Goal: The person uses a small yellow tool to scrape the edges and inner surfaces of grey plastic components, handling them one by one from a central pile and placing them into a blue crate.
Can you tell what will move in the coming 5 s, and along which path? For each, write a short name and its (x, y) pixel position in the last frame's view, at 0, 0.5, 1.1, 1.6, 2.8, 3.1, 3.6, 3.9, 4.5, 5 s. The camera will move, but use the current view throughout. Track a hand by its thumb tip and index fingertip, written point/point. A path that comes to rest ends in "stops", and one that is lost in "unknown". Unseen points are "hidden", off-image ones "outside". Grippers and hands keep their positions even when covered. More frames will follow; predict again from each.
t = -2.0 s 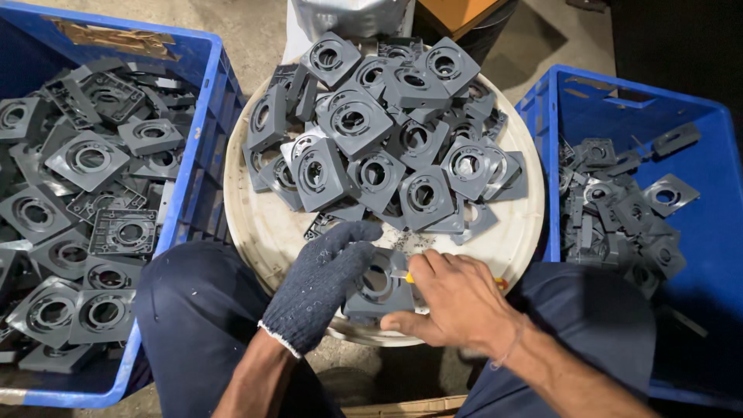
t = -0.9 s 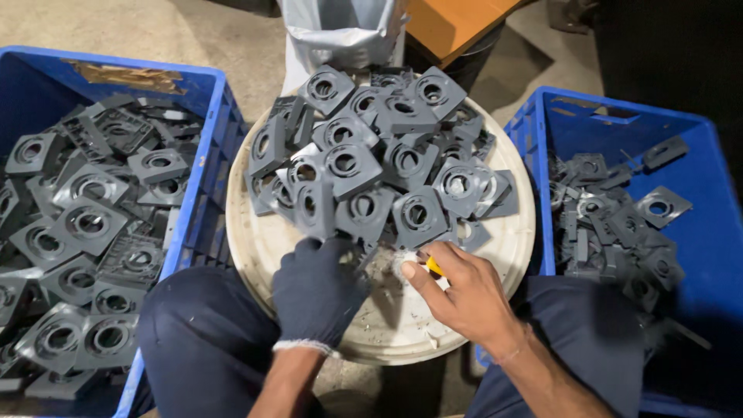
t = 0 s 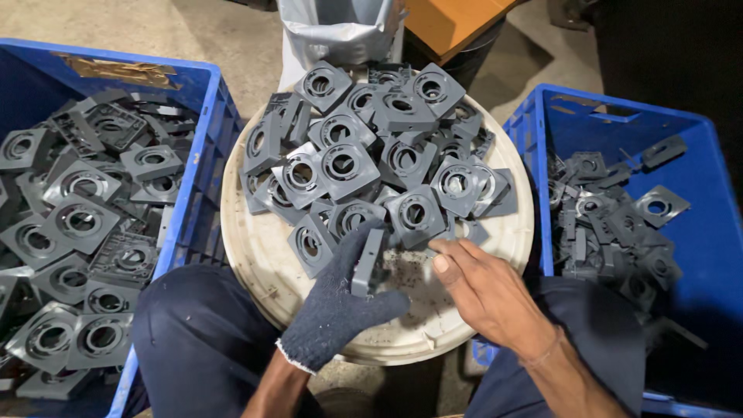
small yellow knife: (429, 274) (412, 279) (400, 313) (410, 271) (429, 262) (426, 273) (417, 287) (424, 291) (434, 251) (412, 274)
grey square plastic component: (369, 261) (392, 285) (378, 284) (390, 291) (376, 269) (395, 283) (398, 283) (395, 273) (379, 263) (378, 269)
left hand: (404, 307)/(376, 228) (418, 354)/(395, 242) (412, 350)/(385, 236) (424, 373)/(401, 245) (407, 317)/(381, 235) (419, 327)/(392, 241) (414, 322)/(392, 242) (420, 316)/(383, 228) (361, 250)/(361, 226) (359, 265)/(357, 233)
right hand: (440, 261)/(435, 242) (429, 289)/(419, 282) (408, 317)/(401, 309) (418, 274)/(412, 270) (422, 271)/(421, 240) (403, 313)/(422, 263) (385, 318)/(430, 292) (391, 311)/(423, 296) (427, 258)/(430, 237) (383, 307)/(426, 274)

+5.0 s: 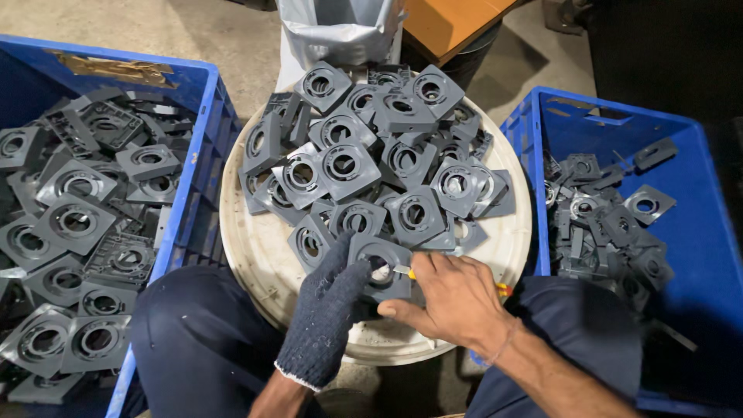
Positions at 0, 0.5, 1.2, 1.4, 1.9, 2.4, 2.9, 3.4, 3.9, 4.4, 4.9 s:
small yellow knife: (412, 274) (449, 259) (410, 267) (419, 269) (408, 274) (411, 274) (429, 282) (425, 291) (414, 262) (409, 272) (414, 261)
grey square plastic component: (380, 269) (158, 160) (94, 218) stops
grey square plastic component: (310, 244) (310, 244) (332, 266) (367, 270) (394, 282) (396, 281) (402, 271) (366, 270) (390, 289) (390, 280) (390, 291)
left hand: (360, 266)/(357, 234) (222, 228)/(228, 209) (350, 279)/(337, 224) (400, 308)/(371, 232) (403, 312)/(383, 243) (406, 309)/(388, 240) (414, 325)/(383, 233) (378, 293)/(389, 269) (421, 352)/(395, 243) (423, 351)/(396, 238) (423, 374)/(402, 245)
right hand: (383, 308)/(426, 274) (433, 262)/(450, 269) (409, 276)/(407, 260) (406, 284)/(413, 264) (378, 324)/(415, 267) (384, 320)/(421, 276) (403, 295)/(415, 297) (412, 304)/(403, 265) (421, 267)/(417, 259) (422, 277)/(416, 268) (423, 264)/(419, 260)

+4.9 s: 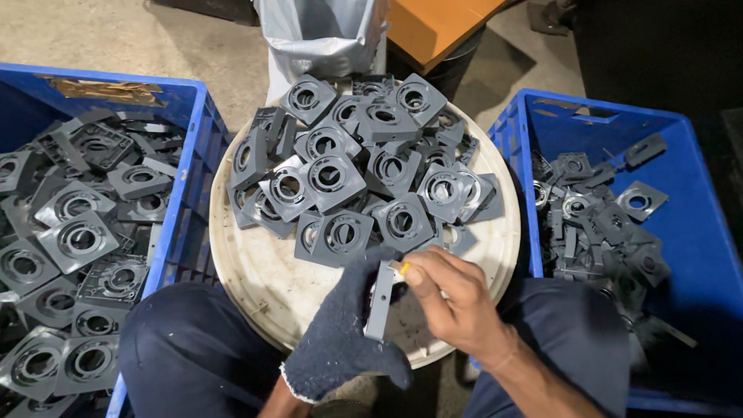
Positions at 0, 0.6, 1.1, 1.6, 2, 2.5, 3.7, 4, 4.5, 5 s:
small yellow knife: (403, 268) (422, 298) (414, 270) (399, 285) (413, 284) (420, 211) (406, 284) (407, 286) (406, 281) (412, 295)
grey square plastic component: (380, 300) (377, 290) (358, 275) (365, 293) (340, 272) hidden hidden hidden hidden hidden
grey square plastic component: (403, 222) (403, 222) (403, 222) (403, 222) (403, 222) (403, 221) (392, 295) (391, 296) (386, 290) (382, 286)
left hand: (414, 383)/(391, 253) (407, 360)/(373, 237) (343, 258)/(341, 228) (351, 270)/(356, 245) (286, 246)/(302, 219) (369, 278)/(346, 236) (409, 346)/(382, 256) (408, 343)/(380, 257) (397, 341)/(376, 250) (394, 326)/(369, 245)
right hand: (412, 271)/(409, 267) (396, 315)/(396, 305) (406, 282)/(405, 259) (379, 341)/(407, 276) (392, 304)/(428, 291) (412, 221)/(426, 196) (375, 334)/(409, 272) (383, 328)/(416, 287) (377, 325)/(414, 280) (382, 311)/(413, 308)

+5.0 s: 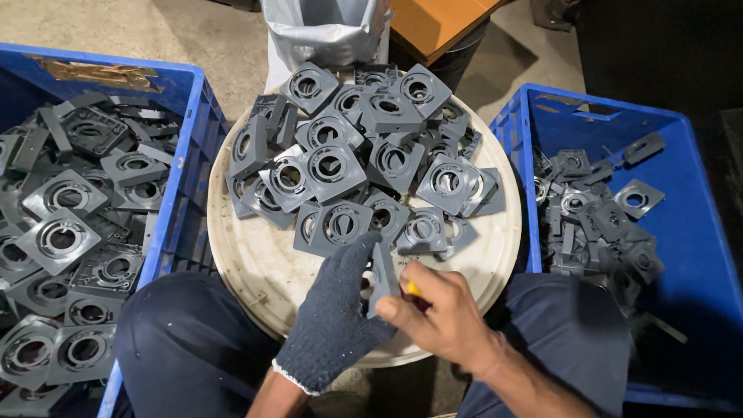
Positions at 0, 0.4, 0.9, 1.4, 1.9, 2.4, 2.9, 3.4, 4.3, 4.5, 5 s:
small yellow knife: (412, 288) (407, 336) (417, 262) (402, 291) (416, 260) (397, 334) (437, 290) (405, 278) (376, 216) (373, 223) (425, 257)
grey square plastic component: (383, 279) (372, 304) (380, 283) (382, 300) (385, 294) (376, 291) (382, 275) (370, 283) (34, 170) (67, 174) (67, 174)
grey square plastic component: (341, 226) (341, 226) (341, 226) (341, 226) (341, 226) (341, 226) (341, 226) (341, 226) (346, 222) (348, 223) (346, 269)
left hand: (393, 319)/(370, 238) (343, 249)/(384, 258) (408, 344)/(390, 243) (409, 372)/(389, 254) (412, 378)/(399, 248) (407, 377)/(392, 244) (359, 259)/(364, 227) (350, 257)/(351, 237) (338, 252)/(306, 216) (367, 281)/(324, 213) (375, 277)/(359, 225)
right hand: (382, 304)/(413, 301) (386, 332)/(392, 302) (427, 267)/(419, 261) (415, 301)/(409, 285) (425, 263)/(421, 259) (401, 338)/(396, 322) (419, 263)/(412, 274) (384, 319)/(410, 267) (353, 226)/(373, 204) (356, 238)/(377, 228) (406, 264)/(410, 246)

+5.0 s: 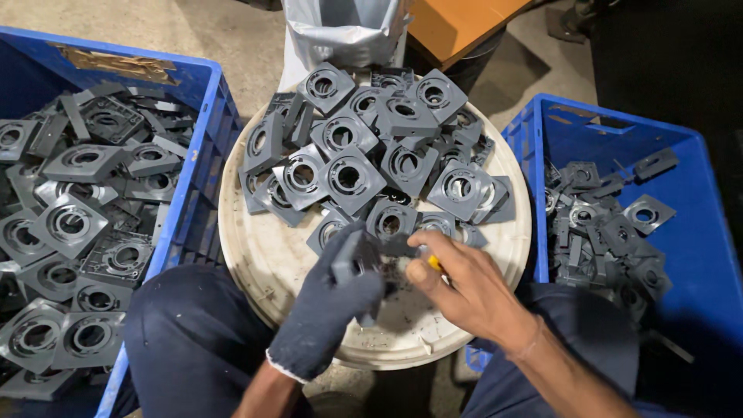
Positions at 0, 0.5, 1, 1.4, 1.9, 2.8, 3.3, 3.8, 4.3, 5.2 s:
small yellow knife: (433, 261) (406, 275) (406, 277) (412, 273) (425, 283) (416, 257) (415, 259) (416, 274) (394, 327) (419, 269)
grey square plastic component: (356, 269) (392, 284) (392, 281) (396, 281) (390, 276) (394, 289) (392, 282) (385, 280) (385, 286) (371, 278)
left hand: (383, 279)/(367, 226) (404, 315)/(386, 237) (400, 312)/(385, 240) (401, 314)/(384, 238) (397, 322)/(376, 233) (424, 349)/(399, 239) (419, 353)/(397, 238) (416, 362)/(398, 238) (410, 373)/(394, 241) (353, 254)/(353, 230)
right hand: (414, 267)/(418, 250) (379, 325)/(410, 272) (380, 311)/(417, 289) (383, 319)/(420, 271) (396, 299)/(414, 303) (425, 261)/(420, 256) (423, 271)/(417, 263) (423, 281)/(411, 280) (400, 329)/(394, 311) (413, 283)/(418, 258)

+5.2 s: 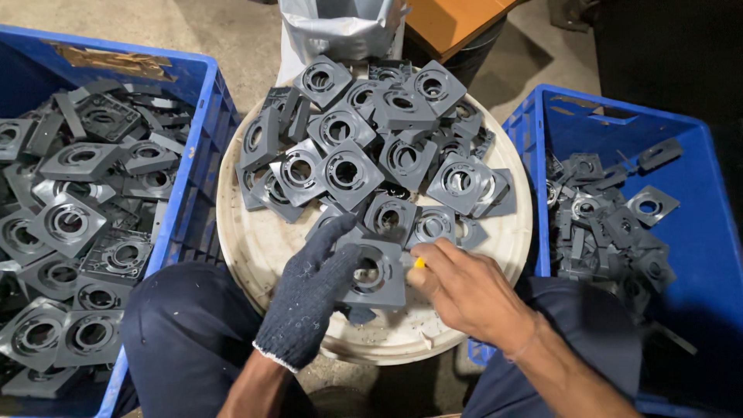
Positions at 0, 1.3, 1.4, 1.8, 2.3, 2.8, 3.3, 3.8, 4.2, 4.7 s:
small yellow knife: (419, 264) (427, 254) (427, 261) (419, 266) (406, 289) (409, 300) (409, 331) (415, 259) (402, 292) (407, 292)
grey square plastic component: (370, 274) (109, 168) stops
grey square plastic component: (332, 228) (356, 236) (348, 255) (390, 280) (383, 272) (384, 273) (374, 288) (393, 287) (382, 276) (381, 279)
left hand: (351, 250)/(352, 225) (380, 256)/(332, 202) (373, 277)/(348, 222) (413, 322)/(386, 232) (402, 302)/(375, 232) (411, 305)/(378, 229) (356, 247)/(393, 256) (421, 342)/(401, 238) (409, 342)/(387, 230) (409, 352)/(392, 237)
right hand: (413, 278)/(417, 253) (418, 260)/(418, 242) (418, 270)/(415, 251) (394, 315)/(419, 255) (377, 300)/(415, 287) (382, 308)/(418, 299) (386, 331)/(390, 288) (425, 267)/(420, 259) (411, 301)/(405, 293) (409, 296)/(403, 291)

